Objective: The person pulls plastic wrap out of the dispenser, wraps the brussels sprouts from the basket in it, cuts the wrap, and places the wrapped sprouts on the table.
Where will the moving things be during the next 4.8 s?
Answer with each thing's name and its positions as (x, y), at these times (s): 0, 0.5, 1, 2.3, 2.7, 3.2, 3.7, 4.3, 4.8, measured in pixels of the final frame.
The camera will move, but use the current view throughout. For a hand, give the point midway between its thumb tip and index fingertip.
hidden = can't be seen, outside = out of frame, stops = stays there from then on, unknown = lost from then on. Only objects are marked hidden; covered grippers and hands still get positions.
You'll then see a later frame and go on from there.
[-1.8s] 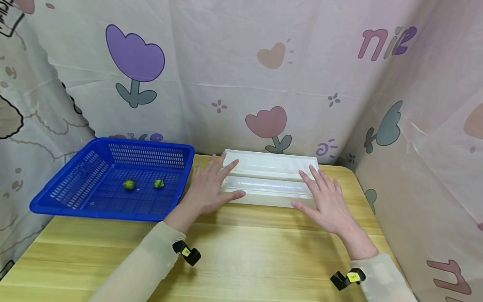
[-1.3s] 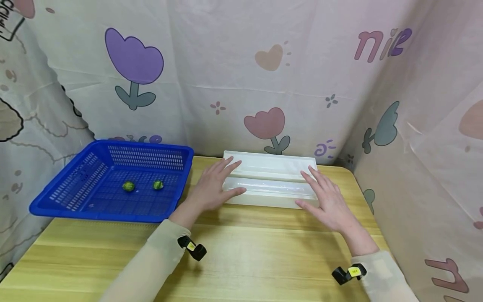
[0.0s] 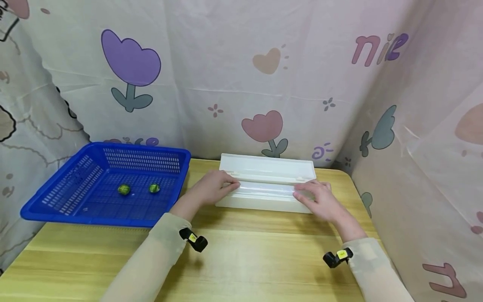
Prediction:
clear plastic wrap sheet: (266, 190) (267, 189) (267, 188) (267, 188) (267, 186) (268, 184) (270, 177) (272, 169) (275, 163)
left hand: (234, 186) (233, 185) (231, 189) (229, 183) (229, 180) (228, 172) (228, 161) (230, 147) (231, 135)
right hand: (291, 191) (293, 191) (295, 186) (298, 184) (301, 184) (304, 179) (309, 170) (317, 157) (324, 144)

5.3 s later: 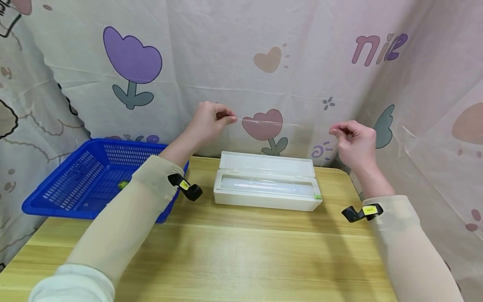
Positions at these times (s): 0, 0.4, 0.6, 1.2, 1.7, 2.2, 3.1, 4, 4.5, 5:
clear plastic wrap sheet: (275, 154) (276, 151) (277, 148) (278, 146) (280, 148) (282, 167) (268, 217) (265, 232) stops
left hand: (231, 119) (233, 111) (233, 107) (235, 100) (234, 104) (228, 137) (211, 233) (208, 268) stops
right hand: (331, 129) (336, 121) (338, 117) (345, 113) (350, 119) (357, 161) (326, 261) (304, 282) (297, 283) (298, 280)

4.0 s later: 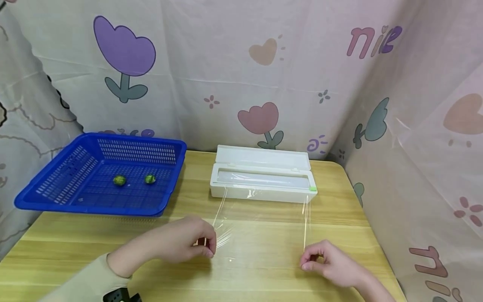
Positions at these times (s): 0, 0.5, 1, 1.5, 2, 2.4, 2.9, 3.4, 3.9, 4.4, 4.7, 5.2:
left hand: (205, 261) (203, 261) (206, 262) (210, 269) (213, 254) (211, 258) (211, 256) (209, 253) (208, 255) stops

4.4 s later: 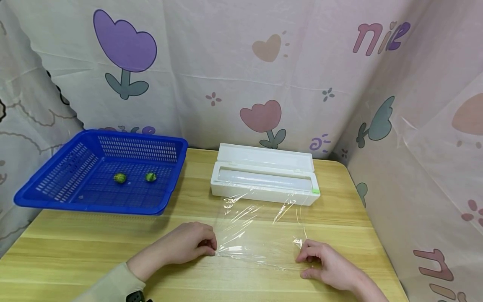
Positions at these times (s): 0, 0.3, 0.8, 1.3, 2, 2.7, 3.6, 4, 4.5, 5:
left hand: (208, 256) (208, 256) (208, 256) (209, 256) (209, 243) (179, 176) (156, 152) (149, 155) (147, 167) (146, 175)
right hand: (296, 274) (296, 274) (297, 265) (291, 269) stops

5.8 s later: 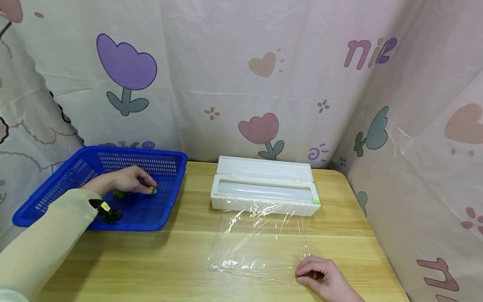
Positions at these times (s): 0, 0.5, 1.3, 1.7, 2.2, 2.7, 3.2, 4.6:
green brussels sprout: (152, 190) (153, 181) (157, 174) (178, 182) (211, 200) (235, 225) (256, 247) (267, 259)
left hand: (146, 192) (147, 181) (150, 173) (170, 181) (205, 200) (232, 228) (254, 252) (248, 263)

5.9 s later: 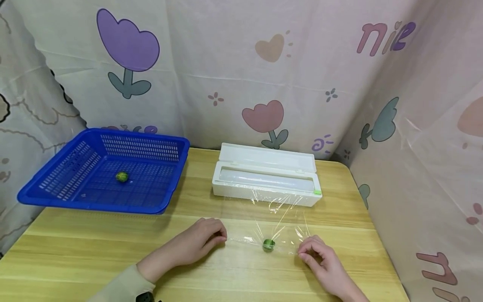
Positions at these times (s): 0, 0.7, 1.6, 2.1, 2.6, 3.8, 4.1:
green brussels sprout: (269, 245) (269, 238) (269, 237) (270, 235) (267, 230) (268, 218) (268, 215)
clear plastic wrap sheet: (266, 222) (265, 218) (266, 218) (266, 215) (265, 212) (267, 207) (267, 205)
left hand: (220, 243) (222, 234) (239, 229) (266, 238) (264, 234) (262, 217) (262, 217)
right hand: (297, 259) (295, 240) (287, 238) (266, 241) (266, 234) (262, 220) (262, 216)

